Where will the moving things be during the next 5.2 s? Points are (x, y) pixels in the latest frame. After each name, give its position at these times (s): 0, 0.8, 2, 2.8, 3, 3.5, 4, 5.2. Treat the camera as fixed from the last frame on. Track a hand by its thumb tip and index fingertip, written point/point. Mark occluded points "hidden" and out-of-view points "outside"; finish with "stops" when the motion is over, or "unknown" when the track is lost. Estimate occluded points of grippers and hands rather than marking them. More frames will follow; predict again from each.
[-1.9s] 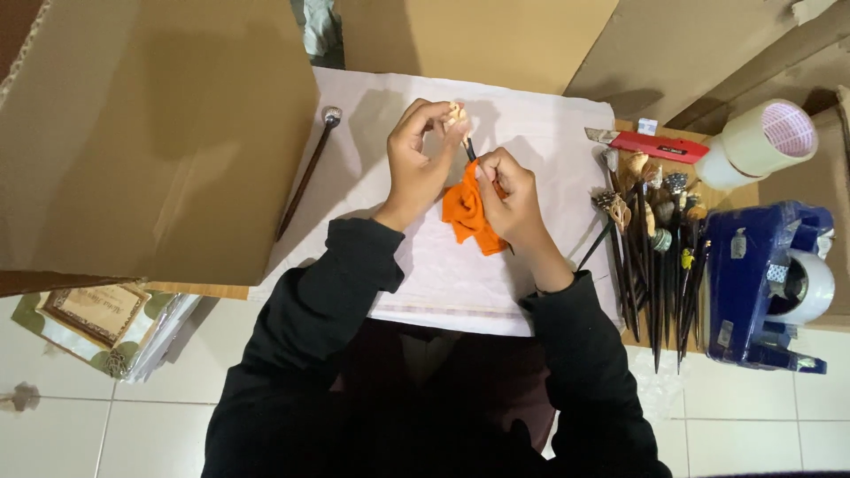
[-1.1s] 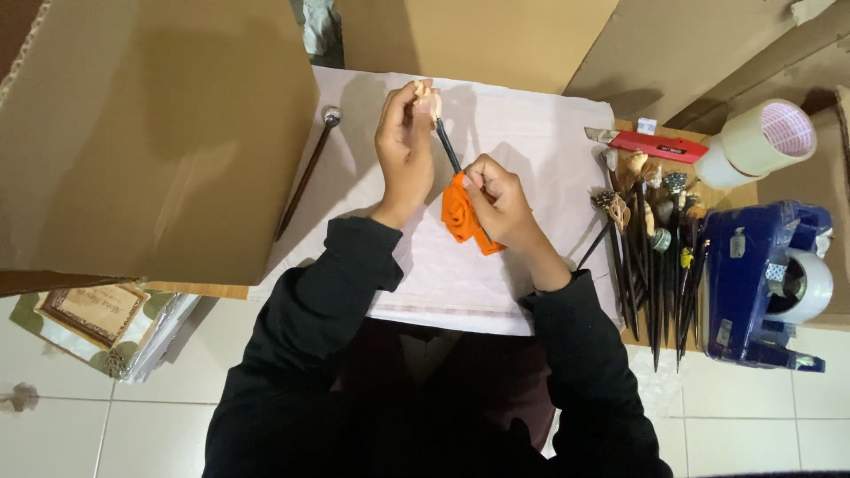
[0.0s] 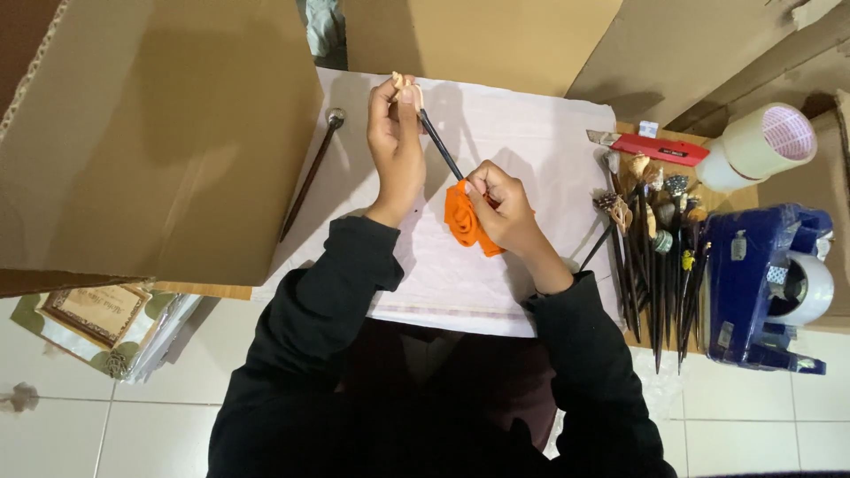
black hair stick with cream shell top: (436, 138) (477, 158) (452, 147) (479, 161) (477, 158) (460, 144) (459, 143) (439, 129)
left hand: (405, 96)/(410, 83) (462, 117)/(466, 113) (431, 99)/(424, 99) (464, 117)/(471, 109) (457, 110)/(468, 96) (437, 97)/(445, 87) (434, 98)/(439, 86) (405, 89)/(406, 71)
right hand: (469, 184)/(486, 199) (486, 166)/(499, 183) (474, 180)/(487, 195) (482, 166)/(497, 180) (483, 168)/(498, 180) (479, 171)/(494, 188) stops

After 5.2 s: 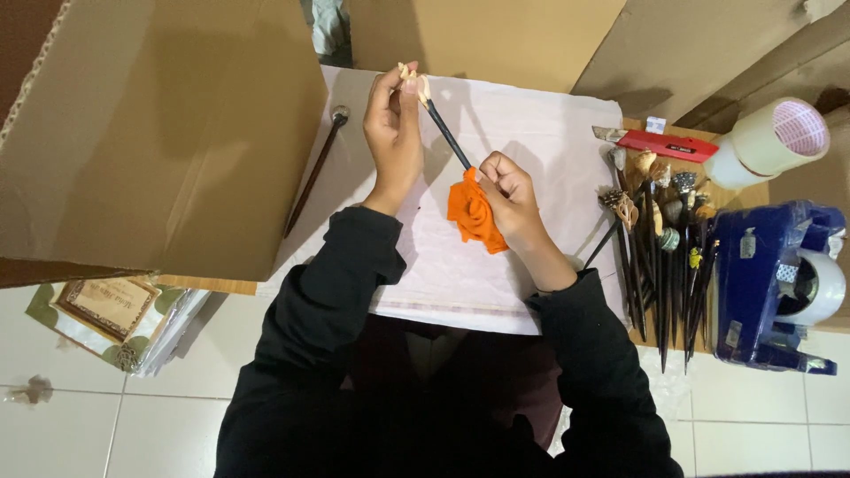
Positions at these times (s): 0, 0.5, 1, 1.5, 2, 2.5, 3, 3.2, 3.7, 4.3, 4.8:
black hair stick with cream shell top: (442, 126) (429, 120) (426, 118) (430, 112) (423, 108) (425, 99) (403, 92) (417, 99) (491, 170) (504, 201) (494, 204)
orange cloth: (473, 211) (467, 211) (467, 211) (472, 203) (471, 205) (476, 205) (481, 201) (474, 209) (505, 198) (506, 205) (504, 207)
left hand: (408, 86)/(409, 68) (394, 81)/(401, 58) (389, 80)/(392, 57) (387, 78)/(392, 57) (378, 79)/(379, 57) (419, 85)/(430, 85) (391, 71)/(402, 68) (413, 80)/(421, 76) (506, 140)/(502, 145) (518, 183)/(513, 200) (506, 187)/(505, 200)
right hand: (478, 171)/(496, 188) (471, 176)/(484, 187) (471, 179)/(464, 169) (485, 166)/(478, 160) (482, 165)/(479, 171) (484, 169)/(477, 164) (492, 163)/(490, 148) (469, 178)/(469, 159) (539, 141)/(547, 140) (520, 145)/(539, 112) (514, 146)/(527, 111)

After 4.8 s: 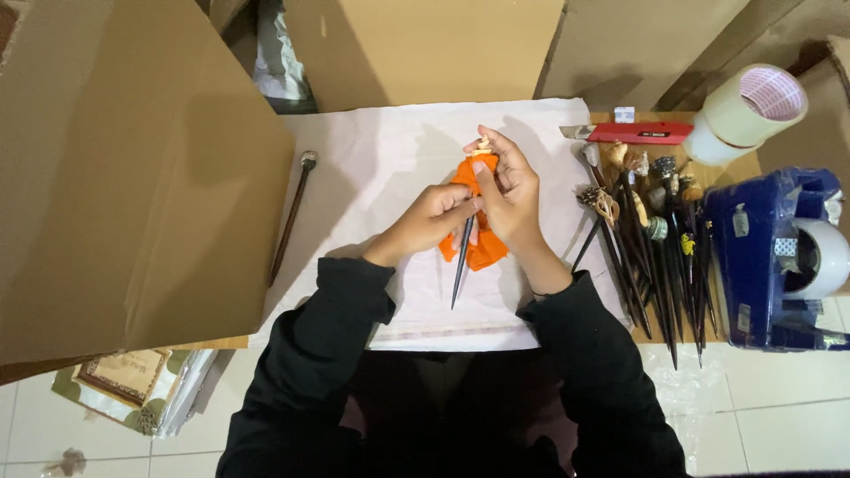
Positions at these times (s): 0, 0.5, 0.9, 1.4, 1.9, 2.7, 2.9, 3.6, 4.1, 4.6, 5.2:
black hair stick with cream shell top: (469, 223) (469, 223) (471, 220) (450, 195) (458, 197) (460, 182) (463, 182) (462, 187) (444, 184) (452, 189) (456, 187)
orange cloth: (477, 226) (476, 224) (480, 222) (481, 208) (481, 213) (479, 213) (479, 212) (477, 213) (479, 200) (476, 205) (476, 211)
left hand: (478, 205)/(479, 218) (482, 204)/(477, 220) (485, 202)/(493, 212) (464, 177)/(475, 178) (471, 183)/(480, 181) (469, 187)/(486, 179) (472, 185)/(490, 179) (470, 186)/(484, 184) (451, 166)/(472, 172) (462, 174)/(478, 186) (469, 182)/(481, 184)
right hand: (476, 164)/(482, 129) (478, 162)/(483, 128) (513, 145)/(492, 131) (510, 155)/(509, 138) (489, 162)/(498, 145) (502, 154)/(523, 144) (505, 154)/(524, 149) (506, 160)/(518, 150) (533, 149)/(538, 144) (514, 141)/(507, 134) (492, 156)/(494, 134)

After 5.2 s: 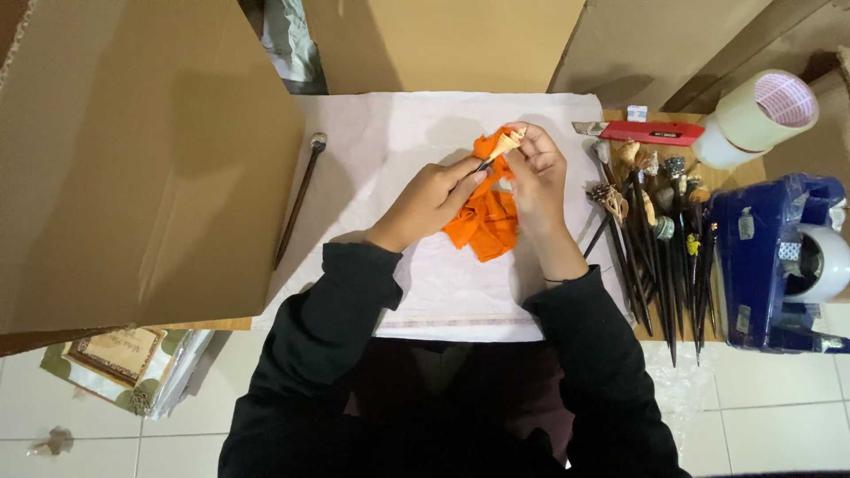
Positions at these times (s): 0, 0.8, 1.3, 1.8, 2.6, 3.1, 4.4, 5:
left hand: (480, 175)/(492, 177) (476, 171)/(493, 181) (482, 173)/(500, 175) (483, 169)/(500, 174) (481, 171)/(497, 170) (479, 168)/(498, 178) (467, 153)/(468, 190) (477, 169)/(476, 198)
right hand: (503, 150)/(506, 128) (518, 146)/(501, 126) (504, 155)/(500, 128) (515, 154)/(503, 126) (505, 147)/(497, 132) (505, 145)/(496, 132) (520, 145)/(526, 134) (519, 148)/(520, 132)

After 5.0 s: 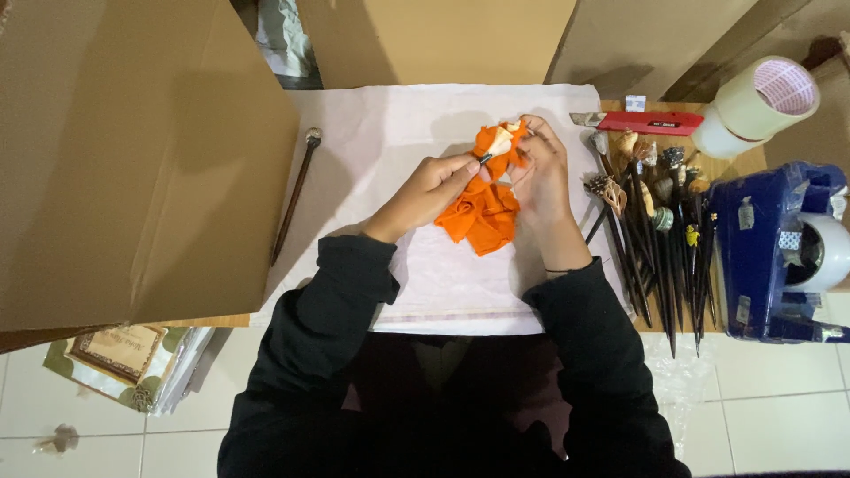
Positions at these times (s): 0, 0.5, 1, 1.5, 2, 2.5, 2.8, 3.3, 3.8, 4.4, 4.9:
left hand: (475, 162)/(474, 192) (476, 163)/(470, 194) (472, 161)/(477, 191) (479, 169)/(490, 181) (470, 168)/(482, 184) (478, 179)/(485, 187) (480, 181)/(490, 188) (472, 170)/(484, 176) (468, 166)/(474, 185) (471, 177)/(474, 194) (472, 172)/(476, 187)
right hand: (517, 140)/(518, 124) (516, 142)/(517, 124) (515, 128)/(509, 112) (516, 130)/(516, 118) (516, 127)/(512, 126) (521, 118)/(515, 126) (544, 116)/(561, 118) (516, 124)/(504, 124) (514, 121)/(507, 128) (517, 131)/(516, 162) (551, 112)/(535, 139)

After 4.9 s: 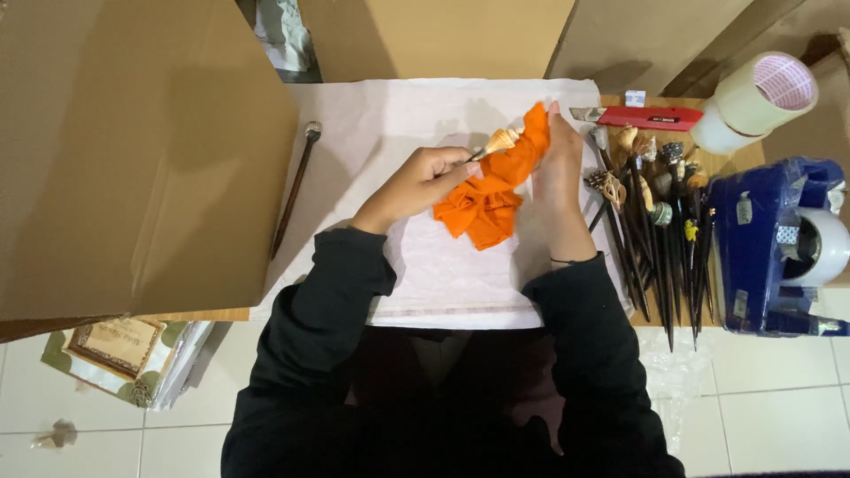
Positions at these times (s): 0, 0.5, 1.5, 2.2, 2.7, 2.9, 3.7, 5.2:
left hand: (474, 168)/(478, 183) (470, 155)/(476, 164) (474, 162)/(483, 177) (466, 152)/(471, 180) (469, 152)/(468, 152) (476, 150)/(474, 158) (472, 159)/(462, 193) (465, 153)/(467, 178)
right hand: (553, 108)/(537, 134) (530, 119)/(537, 105) (513, 124)/(526, 116) (519, 125)/(542, 119) (517, 121)/(531, 114) (513, 121)/(518, 116) (515, 119)/(514, 115) (552, 106)/(532, 112)

